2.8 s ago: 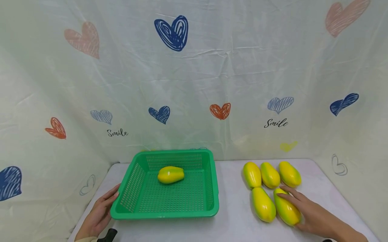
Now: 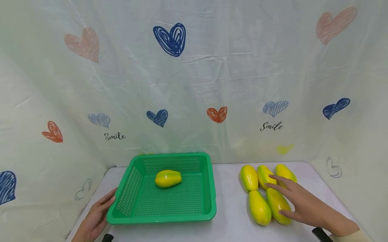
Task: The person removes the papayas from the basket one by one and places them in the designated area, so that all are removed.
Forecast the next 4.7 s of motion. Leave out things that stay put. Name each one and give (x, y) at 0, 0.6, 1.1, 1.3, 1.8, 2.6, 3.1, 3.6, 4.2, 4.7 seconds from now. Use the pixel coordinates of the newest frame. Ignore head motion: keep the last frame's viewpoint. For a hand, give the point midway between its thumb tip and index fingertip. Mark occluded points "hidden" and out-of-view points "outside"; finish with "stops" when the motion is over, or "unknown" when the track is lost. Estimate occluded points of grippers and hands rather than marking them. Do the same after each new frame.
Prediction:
right hand: (271, 202) (247, 191) (224, 183) (216, 181) (202, 179) (182, 179) (176, 179) (170, 180) (168, 182) (168, 183)

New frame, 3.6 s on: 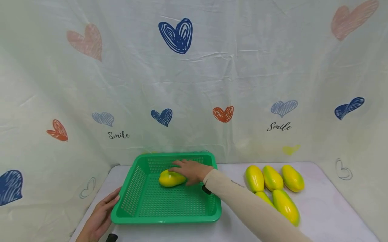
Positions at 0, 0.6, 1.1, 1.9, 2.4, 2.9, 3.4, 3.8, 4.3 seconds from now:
yellow-green papaya: (172, 178) (172, 178) (173, 181) (175, 189) (179, 182) (191, 173) (212, 167) (226, 167) (244, 170)
right hand: (174, 180) (172, 182) (172, 183) (171, 191) (175, 184) (186, 176) (207, 169) (222, 171) (241, 173)

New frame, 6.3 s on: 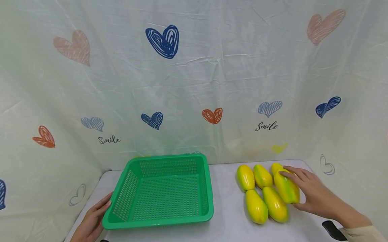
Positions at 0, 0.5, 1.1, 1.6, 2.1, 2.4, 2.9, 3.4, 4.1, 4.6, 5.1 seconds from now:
yellow-green papaya: (287, 186) (296, 193) (301, 201) (300, 205) (298, 206) (296, 205) (294, 204) (296, 204) stops
right hand: (286, 192) (295, 200) (299, 208) (299, 212) (296, 211) (295, 210) (294, 210) (294, 211) stops

